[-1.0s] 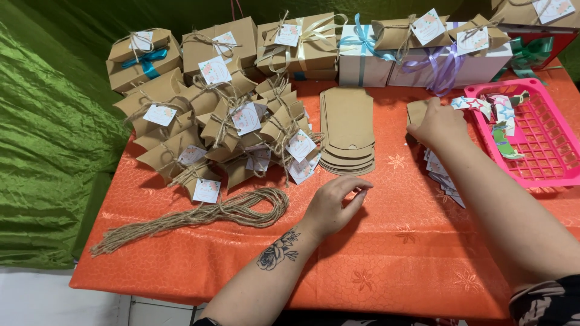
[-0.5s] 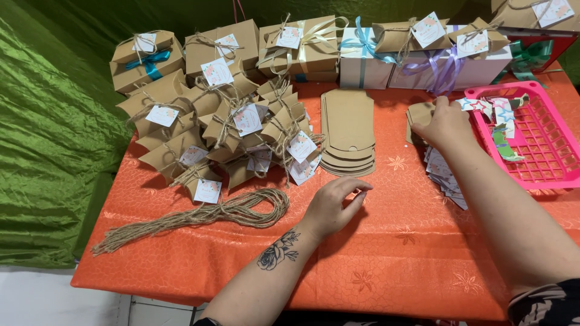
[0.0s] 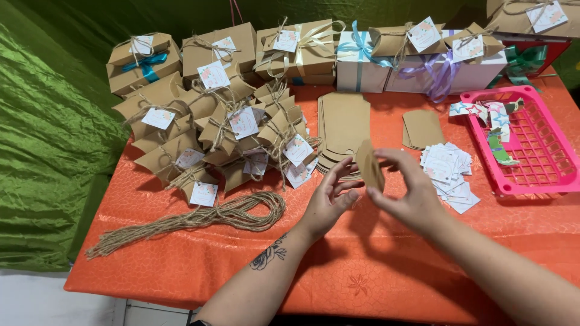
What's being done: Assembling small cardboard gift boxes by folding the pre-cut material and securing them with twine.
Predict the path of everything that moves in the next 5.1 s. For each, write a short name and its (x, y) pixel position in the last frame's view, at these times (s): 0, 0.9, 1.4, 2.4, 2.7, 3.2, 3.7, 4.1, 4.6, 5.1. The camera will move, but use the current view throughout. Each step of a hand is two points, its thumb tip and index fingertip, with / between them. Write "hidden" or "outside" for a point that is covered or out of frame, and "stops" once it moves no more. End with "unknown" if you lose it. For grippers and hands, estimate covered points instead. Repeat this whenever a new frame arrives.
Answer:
small brown cardboard pillow box: (369, 167) (365, 196) (365, 192) (353, 185) (365, 194) (378, 188) (376, 189) (382, 189) (377, 197) (377, 197)
left hand: (359, 192)/(351, 159) (376, 218)/(366, 169) (376, 217)/(365, 168) (362, 203)/(351, 163) (374, 213)/(368, 174) (369, 218)/(359, 167) (369, 211)/(362, 173) (374, 216)/(368, 176) (376, 221)/(370, 182) (372, 218)/(370, 197)
right hand: (368, 190)/(375, 153) (367, 215)/(370, 177) (366, 213)/(370, 177) (372, 214)/(366, 186) (367, 206)/(374, 199) (390, 189)/(392, 203) (388, 190)/(387, 200) (378, 210)/(406, 160) (370, 217)/(383, 164) (369, 211)/(376, 171)

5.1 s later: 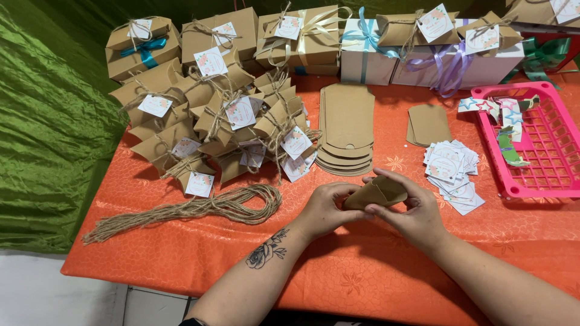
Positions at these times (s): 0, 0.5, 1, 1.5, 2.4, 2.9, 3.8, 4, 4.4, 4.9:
small brown cardboard pillow box: (374, 195) (375, 192) (374, 192) (374, 191) (356, 212) (357, 206) (363, 206) (360, 205) (357, 209) (355, 203)
left hand: (368, 217)/(367, 195) (371, 215)/(368, 196) (371, 216)/(369, 194) (374, 217)/(372, 187) (348, 187)/(377, 197) (350, 189)/(377, 195) (363, 195)/(379, 199) (357, 190)/(377, 201) (352, 187)/(376, 216) (346, 182)/(374, 206)
right hand: (366, 210)/(375, 168) (370, 206)/(374, 173) (368, 206)/(372, 175) (365, 209)/(373, 166) (373, 204)/(371, 204) (374, 199)/(372, 211) (374, 202)/(372, 212) (375, 200)/(373, 209) (379, 196)/(375, 205) (381, 195)/(379, 187)

